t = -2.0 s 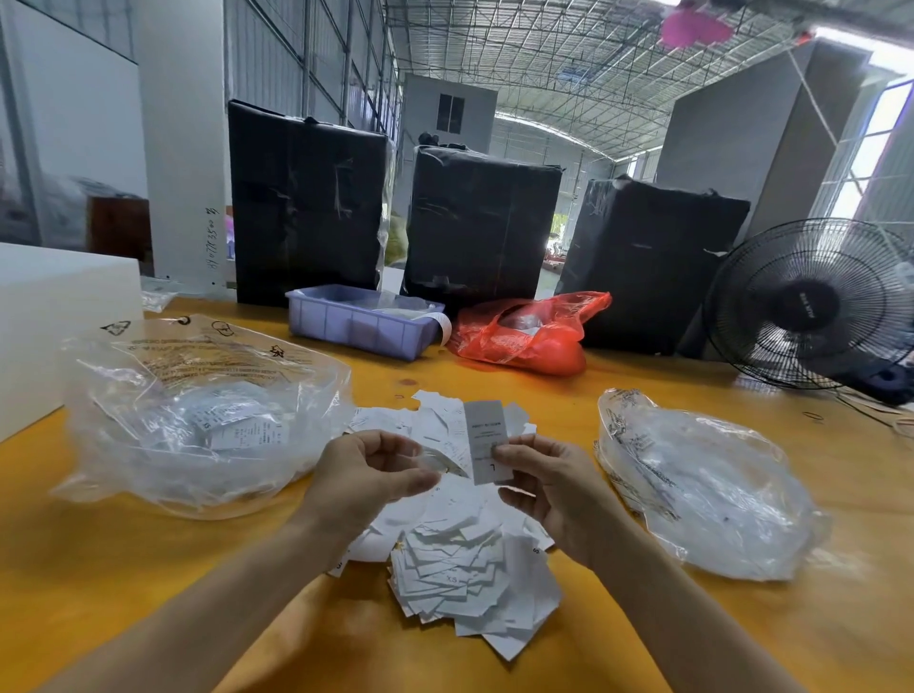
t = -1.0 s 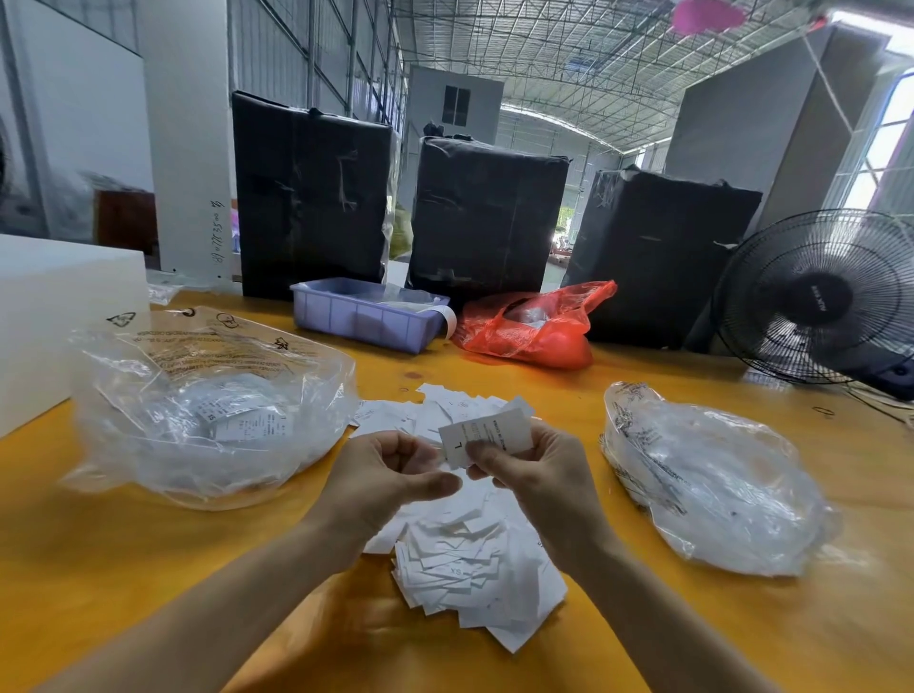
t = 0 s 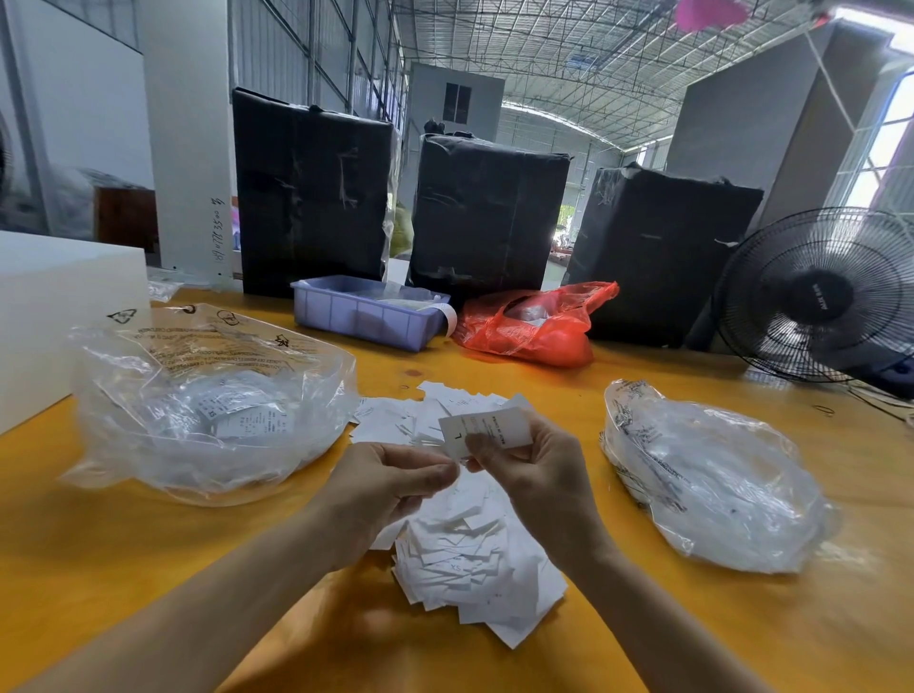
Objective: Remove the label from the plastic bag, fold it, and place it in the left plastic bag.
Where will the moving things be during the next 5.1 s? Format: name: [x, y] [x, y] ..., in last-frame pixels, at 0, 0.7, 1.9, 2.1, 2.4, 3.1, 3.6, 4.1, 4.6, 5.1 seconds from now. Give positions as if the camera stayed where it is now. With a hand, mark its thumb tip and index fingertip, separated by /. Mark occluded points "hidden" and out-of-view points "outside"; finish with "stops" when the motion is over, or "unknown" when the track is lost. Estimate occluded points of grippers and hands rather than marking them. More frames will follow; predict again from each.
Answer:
white printed paper label: [486, 432] [484, 435] [486, 434] [484, 436] [477, 448] [498, 432] [493, 434] [497, 431] [485, 449] [482, 468]
left hand: [457, 482]/[457, 475] [456, 478]/[456, 473] [458, 477]/[458, 474] [456, 477]/[454, 473] [454, 473]/[451, 472] [449, 448]/[463, 456] [458, 456]/[466, 467] [453, 452]/[461, 462] [447, 443]/[453, 452] [454, 468]/[460, 480]
right hand: [468, 438]/[472, 421] [468, 439]/[473, 426] [470, 436]/[477, 430] [466, 439]/[476, 435] [461, 458]/[470, 454] [480, 433]/[479, 430] [475, 434]/[479, 431] [480, 429]/[482, 424] [465, 448]/[477, 460] [452, 482]/[469, 478]

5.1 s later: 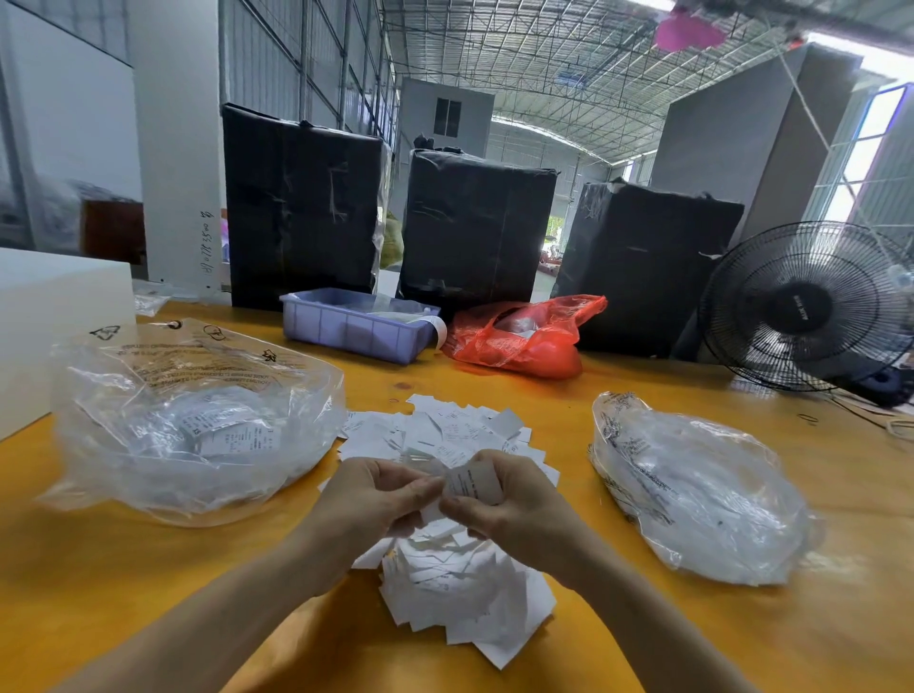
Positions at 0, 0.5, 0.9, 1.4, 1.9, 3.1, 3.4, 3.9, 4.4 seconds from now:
white printed paper label: [470, 483] [469, 493] [468, 476] [481, 459] [475, 470] [463, 491] [449, 477] [426, 473] [433, 475]
left hand: [442, 484]/[448, 496] [446, 494]/[447, 484] [432, 483]/[430, 467] [440, 488]/[429, 465] [438, 486]/[429, 465] [450, 490]/[441, 472] [446, 489]/[437, 460] [444, 477]/[426, 449] [429, 447]/[431, 451]
right hand: [439, 498]/[457, 494] [434, 519]/[448, 489] [451, 477]/[456, 477] [460, 454]/[463, 459] [452, 471]/[456, 471] [430, 511]/[450, 458] [446, 473]/[455, 443] [452, 466]/[445, 431] [448, 467]/[447, 427]

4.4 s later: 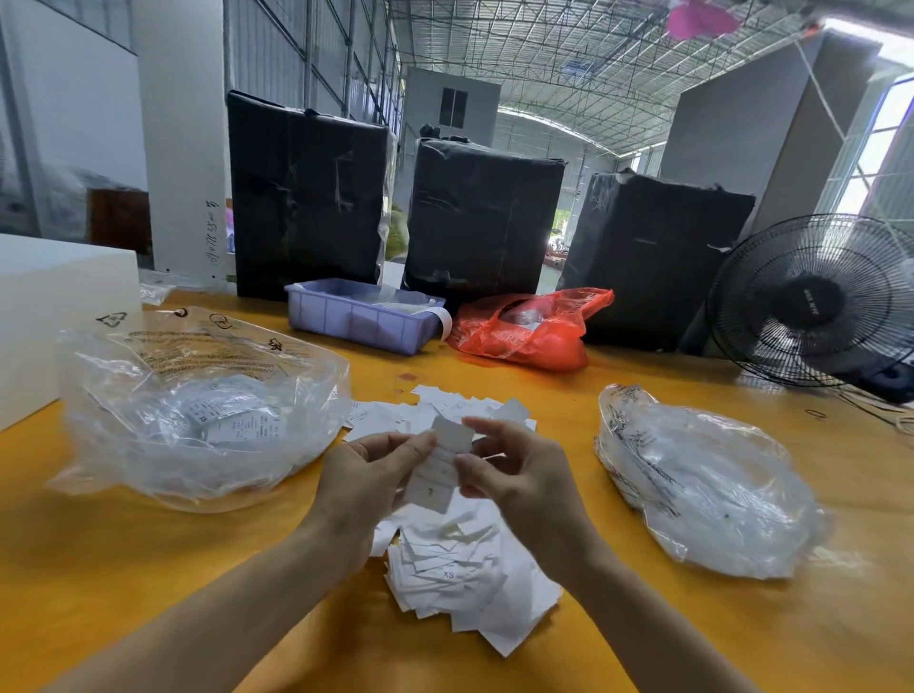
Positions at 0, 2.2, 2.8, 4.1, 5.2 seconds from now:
left hand: [435, 437]/[437, 441] [241, 360]/[212, 338] [401, 458]/[399, 431] [463, 501]/[441, 461] [417, 437]/[407, 444]
right hand: [454, 456]/[453, 416] [700, 489]/[707, 503] [719, 479]/[709, 483] [457, 477]/[466, 440] [429, 511]/[425, 476]

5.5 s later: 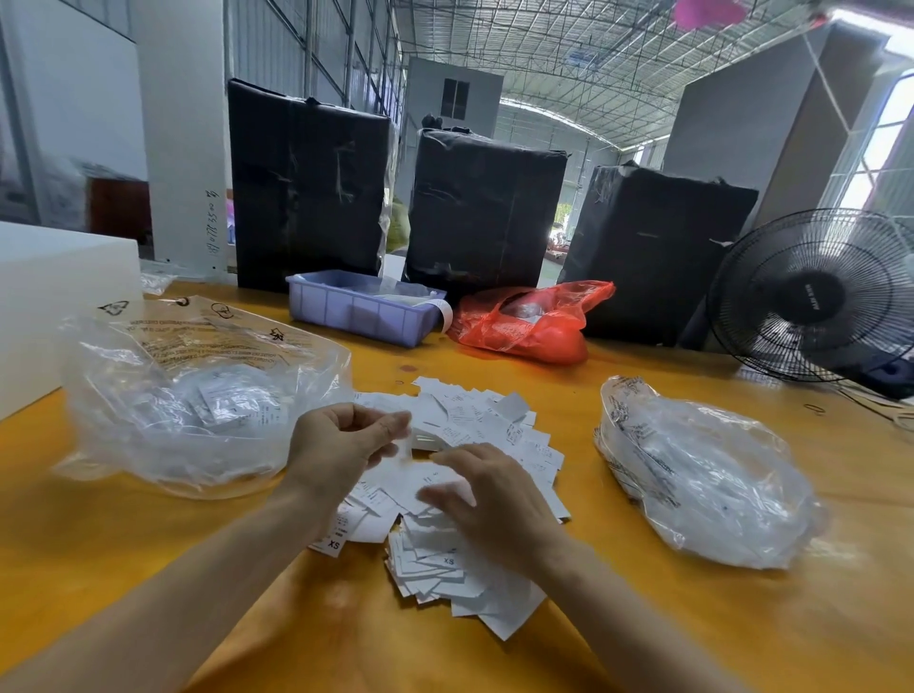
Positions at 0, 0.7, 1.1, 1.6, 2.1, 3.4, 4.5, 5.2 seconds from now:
small white printed label: hidden [479, 449] [494, 453] [479, 448] [481, 442] [458, 514] [425, 472] [428, 480]
left hand: [411, 415]/[400, 424] [424, 435]/[410, 446] [448, 464]/[438, 463] [457, 484]/[453, 482] [454, 478]/[453, 482] [470, 512]/[464, 499] [435, 427]/[436, 452] [449, 462]/[440, 451]
right hand: [416, 485]/[423, 445] [491, 433]/[478, 443] [495, 441]/[476, 435] [459, 464]/[466, 429] [460, 458]/[466, 426] [449, 544]/[438, 431] [438, 463]/[442, 442] [435, 460]/[434, 440]

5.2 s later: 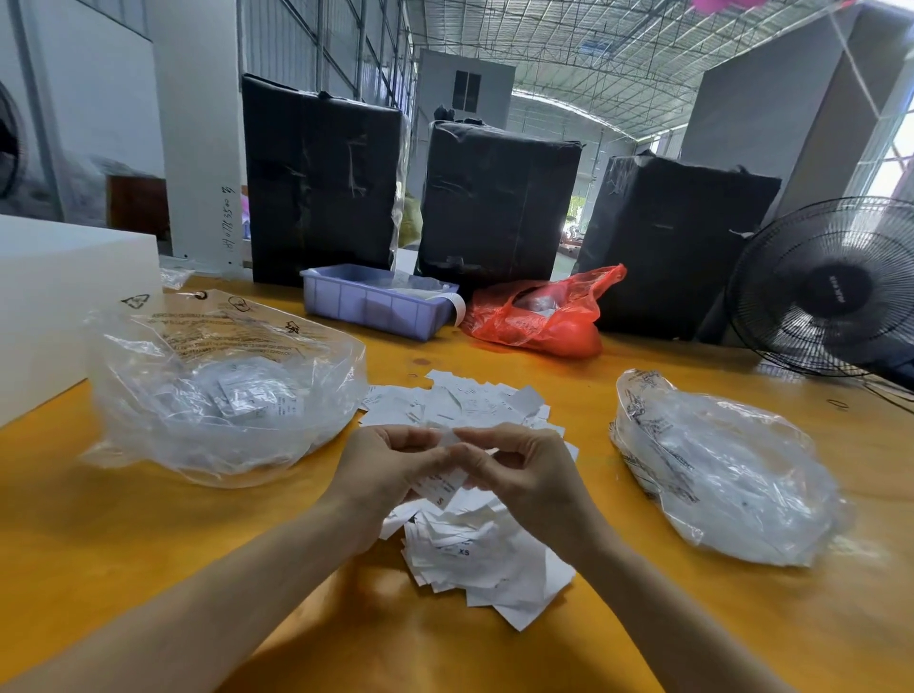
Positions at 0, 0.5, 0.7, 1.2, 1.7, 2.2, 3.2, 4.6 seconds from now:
small white printed label: [443, 472] [468, 440] [465, 439] hidden hidden hidden hidden hidden
left hand: [464, 453]/[455, 443] [458, 435]/[464, 451] [454, 441]/[458, 446] [266, 350]/[266, 359] [267, 389]/[256, 338] [408, 483]/[431, 449] [497, 430]/[496, 364] [455, 425]/[431, 406]
right hand: [450, 451]/[448, 432] [482, 438]/[484, 430] [490, 435]/[493, 425] [634, 388]/[632, 381] [714, 477]/[712, 484] [726, 462]/[729, 469] [489, 473]/[493, 470] [536, 450]/[536, 437]

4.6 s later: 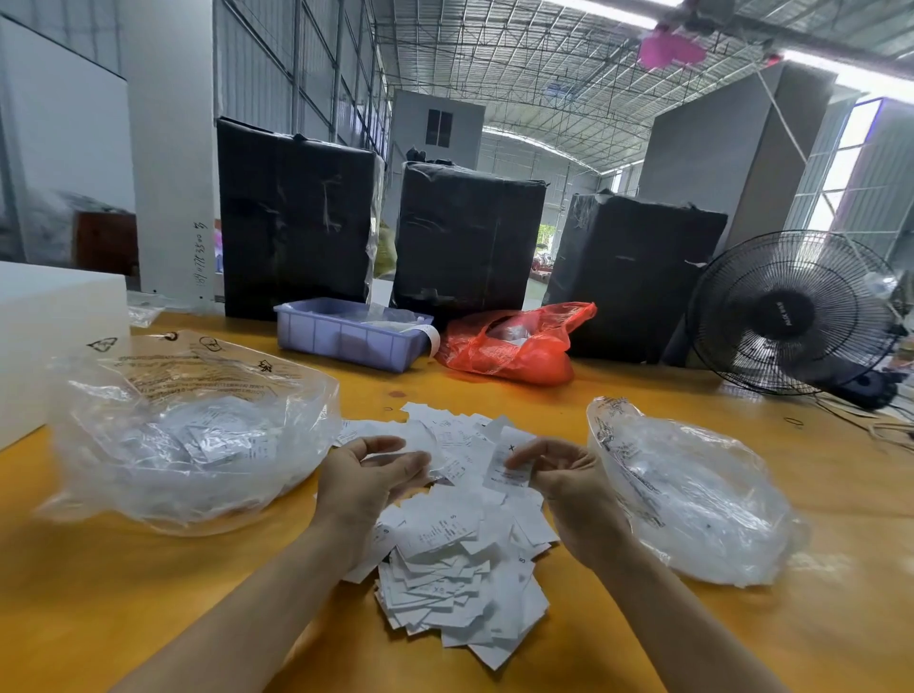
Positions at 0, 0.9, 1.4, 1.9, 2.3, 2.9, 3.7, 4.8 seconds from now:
white XXL size label: [511, 459] [506, 458] [499, 463] [502, 469] [504, 473] [494, 468] [488, 501] [451, 487]
left hand: [428, 461]/[404, 442] [451, 468]/[423, 443] [471, 492]/[448, 458] [445, 458]/[436, 442] [450, 455]/[437, 443] [468, 488]/[454, 467] [469, 485]/[467, 470] [453, 448]/[464, 468]
right hand: [509, 482]/[506, 470] [486, 464]/[518, 408] [475, 458]/[471, 472] [477, 460]/[478, 480] [486, 462]/[484, 449] [488, 450]/[482, 449] [484, 480]/[464, 469] [469, 466]/[475, 442]

